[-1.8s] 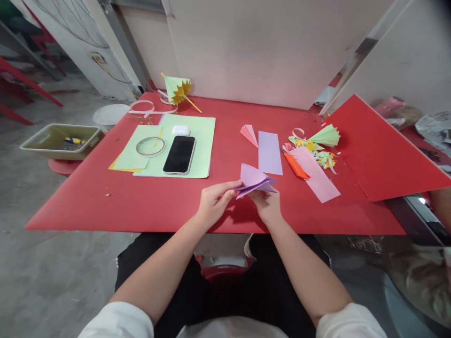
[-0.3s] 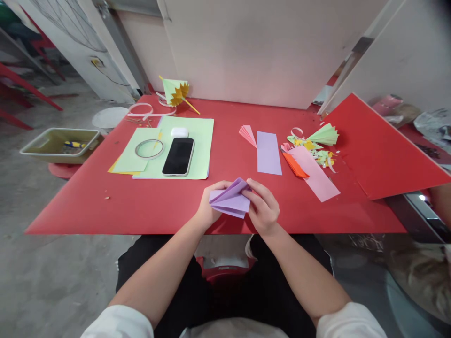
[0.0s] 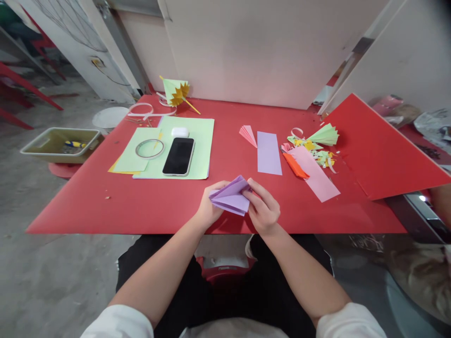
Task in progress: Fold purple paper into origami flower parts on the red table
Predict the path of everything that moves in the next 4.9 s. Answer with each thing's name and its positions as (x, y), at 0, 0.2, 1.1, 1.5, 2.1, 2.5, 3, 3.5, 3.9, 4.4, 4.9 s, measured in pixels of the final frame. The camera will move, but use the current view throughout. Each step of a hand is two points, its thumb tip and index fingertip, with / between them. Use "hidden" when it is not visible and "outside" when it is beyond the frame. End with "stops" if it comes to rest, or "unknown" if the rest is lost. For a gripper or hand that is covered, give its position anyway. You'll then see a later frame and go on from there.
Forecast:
folded purple origami piece: (231, 196) (232, 188) (249, 179) (251, 182) (247, 193) (247, 196) (256, 190) (240, 203) (237, 205) (245, 202) (243, 206)
left hand: (235, 194)/(239, 186) (237, 194)/(236, 188) (241, 194)/(229, 165) (240, 195)/(231, 165) (239, 198)/(237, 168) (257, 227)/(251, 200) (261, 238)/(248, 206) (253, 249)/(242, 214) (227, 217)/(228, 209) (238, 211)/(242, 206) (236, 210)/(238, 208)
right hand: (249, 198)/(243, 191) (249, 197)/(246, 191) (243, 190)/(244, 180) (249, 187)/(249, 181) (257, 181)/(259, 185) (253, 183)/(258, 190) (220, 183)/(221, 170) (222, 175)/(225, 159) (222, 176)/(224, 160) (238, 188)/(232, 185) (240, 213)/(237, 196)

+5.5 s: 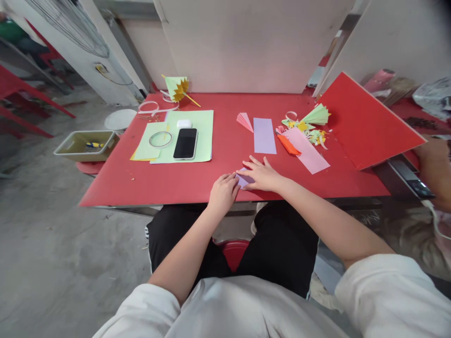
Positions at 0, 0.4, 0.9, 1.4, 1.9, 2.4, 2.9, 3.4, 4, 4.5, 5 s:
folded purple origami piece: (244, 178) (245, 179) (242, 180) (240, 180) (244, 177) (246, 183) (216, 166) (206, 124) (221, 141) (221, 143) (225, 147)
pink pleated paper cone: (245, 121) (245, 121) (245, 121) (245, 121) (245, 121) (245, 121) (243, 121) (248, 113) (227, 154) (256, 125) (255, 130)
left hand: (239, 184)/(240, 180) (238, 184)/(240, 179) (230, 186)/(231, 182) (220, 190)/(221, 184) (239, 195)/(233, 175) (245, 201)/(241, 183) (214, 176)/(217, 172) (210, 137)/(207, 130) (222, 151)/(223, 144) (226, 158)/(221, 143) (229, 161)/(225, 143)

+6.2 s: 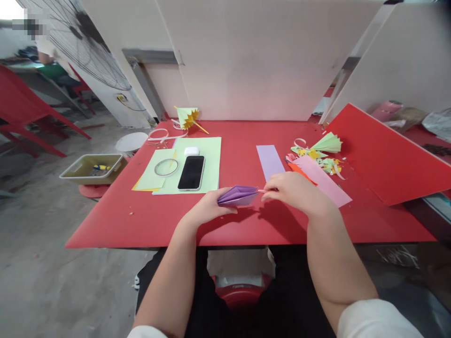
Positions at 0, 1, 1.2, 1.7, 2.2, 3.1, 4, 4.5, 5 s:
pink pleated paper cone: (263, 191) (268, 195) (287, 177) (308, 183) (292, 187) (289, 190) (258, 192) (252, 193) (248, 197)
left hand: (237, 211)/(242, 192) (239, 203)/(227, 167) (240, 202)/(232, 170) (242, 213)/(237, 177) (244, 211)/(242, 181) (244, 214)/(243, 183) (245, 213)/(242, 180) (245, 205)/(246, 189) (240, 202)/(244, 198)
right hand: (264, 195)/(269, 200) (280, 196)/(275, 195) (289, 184)/(288, 181) (314, 187)/(309, 188) (304, 188)/(298, 191) (303, 191)/(297, 194) (271, 196)/(259, 192) (262, 191)/(256, 193) (270, 193)/(259, 192)

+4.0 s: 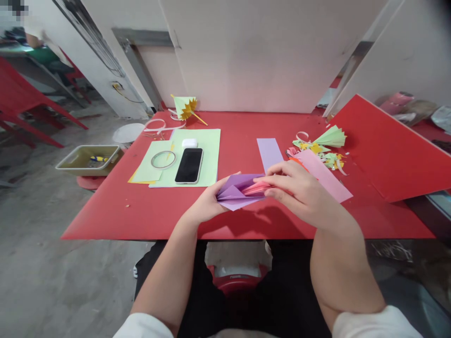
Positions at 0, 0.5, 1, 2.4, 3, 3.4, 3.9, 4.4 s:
folded purple origami piece: (236, 192) (237, 190) (237, 195) hidden (244, 182) (245, 173) (306, 150) (304, 161)
pink pleated paper cone: (256, 188) (250, 189) (244, 193) (248, 177) (232, 191) (236, 185) (237, 185) (238, 191)
left hand: (243, 208)/(241, 174) (242, 200)/(244, 183) (238, 197)/(242, 193) unknown
right hand: (270, 191)/(258, 187) (260, 186)/(254, 188) (269, 189)/(258, 187) (266, 177)/(264, 177) (246, 183)/(246, 182) (242, 183)/(240, 181) (307, 158)/(312, 149) (303, 169)/(306, 167)

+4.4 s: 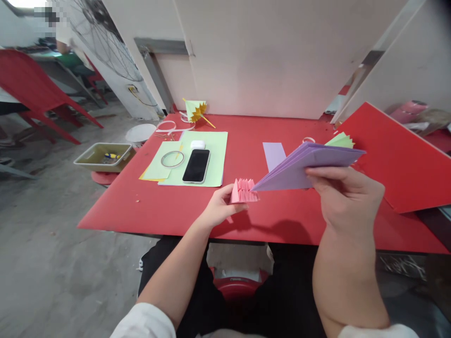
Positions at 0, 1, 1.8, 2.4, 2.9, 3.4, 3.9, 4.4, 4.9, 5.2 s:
folded purple origami piece: (309, 165) (300, 170) (290, 171) (280, 175) (253, 189) (236, 188) (214, 155) (255, 180) (254, 184) (254, 189)
pink pleated paper cone: (243, 192) (244, 195) (242, 198) (238, 196) (232, 196) (226, 196) (220, 182) (238, 192) stops
left hand: (248, 207)/(247, 190) (250, 209)/(250, 193) (253, 211)/(251, 189) (245, 208)/(244, 178) (242, 200)/(234, 173) (228, 185)/(230, 187) (228, 182)/(233, 171) (236, 200)/(240, 180) (235, 200)/(239, 176) (227, 197)/(236, 174)
right hand: (308, 173)/(310, 171) (305, 179)/(298, 177) (302, 178)/(294, 174) (290, 186)/(276, 185) (262, 196)/(247, 197) (268, 210)/(256, 215) (266, 193)/(285, 145) (259, 180)/(262, 157) (257, 185)/(252, 178) (259, 189)/(250, 185)

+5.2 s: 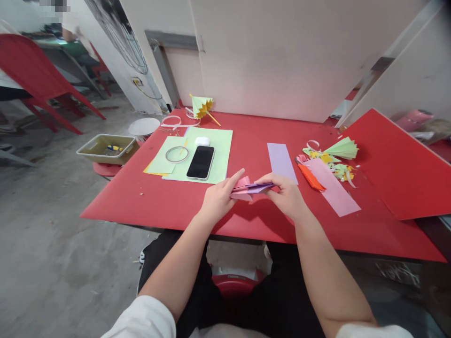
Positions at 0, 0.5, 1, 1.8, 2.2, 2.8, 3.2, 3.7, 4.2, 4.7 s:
folded purple origami piece: (259, 188) (288, 167) (267, 178) (263, 179) (262, 179) (266, 178) (312, 163) (303, 165) (300, 165) (295, 165)
pink pleated paper cone: (242, 190) (265, 162) (248, 176) (245, 176) (244, 177) (244, 176) (246, 160) (252, 160) stops
left hand: (231, 194)/(242, 172) (231, 182)/(211, 152) (224, 172)/(230, 168) (222, 172)/(224, 172) (221, 171)/(224, 171) (224, 173)/(223, 173) (228, 161)/(226, 160) (236, 158)/(234, 158) stops
right hand: (265, 188)/(255, 184) (283, 169)/(285, 164) (266, 174)/(265, 171) (264, 175)/(261, 172) (263, 176)/(260, 173) (267, 174)/(266, 172) (320, 163)/(321, 161) (315, 163)/(317, 158) (313, 164)/(312, 160) (305, 165)/(304, 163)

